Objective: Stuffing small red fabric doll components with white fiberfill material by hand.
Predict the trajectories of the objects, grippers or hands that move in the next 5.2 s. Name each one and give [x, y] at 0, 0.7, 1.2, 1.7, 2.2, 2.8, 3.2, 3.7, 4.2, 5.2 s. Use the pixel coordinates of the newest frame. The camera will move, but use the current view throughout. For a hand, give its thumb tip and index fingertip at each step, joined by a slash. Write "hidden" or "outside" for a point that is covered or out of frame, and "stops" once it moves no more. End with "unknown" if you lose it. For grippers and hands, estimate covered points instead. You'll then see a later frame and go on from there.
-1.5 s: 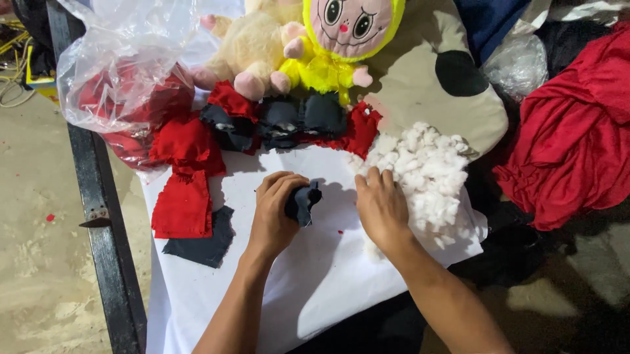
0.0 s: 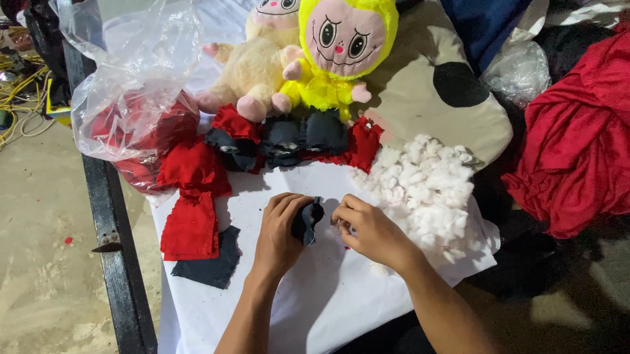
small tuft of white fiberfill: hidden hidden [355, 221] [332, 212] hidden hidden hidden hidden hidden hidden
left hand: [301, 228]/[314, 199] [297, 231]/[310, 200] [299, 233]/[312, 201] [294, 236]/[307, 199] [296, 234]/[306, 201] [309, 229]/[312, 204] [306, 232]/[310, 204] [285, 207]/[287, 180] [295, 205]/[300, 209] [298, 206]/[304, 211]
right hand: [343, 230]/[335, 226] [352, 230]/[348, 236] [334, 223]/[348, 222] [316, 209]/[312, 209] [305, 224]/[307, 212] [296, 243]/[308, 225] [290, 249]/[310, 237] [314, 211]/[311, 212] [315, 230]/[319, 243] [311, 232]/[317, 235]

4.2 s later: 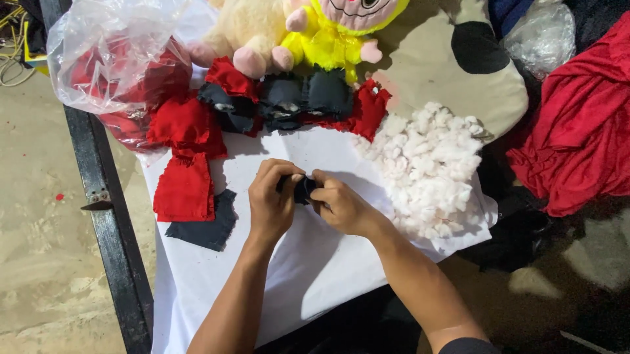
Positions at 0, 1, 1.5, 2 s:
left hand: [297, 171]/[301, 175] [300, 172]/[306, 178] [298, 170]/[303, 175] [285, 164]/[291, 169]
right hand: [316, 197]/[318, 211] [311, 200]/[318, 203] [308, 203]/[321, 213] [298, 202]/[310, 202]

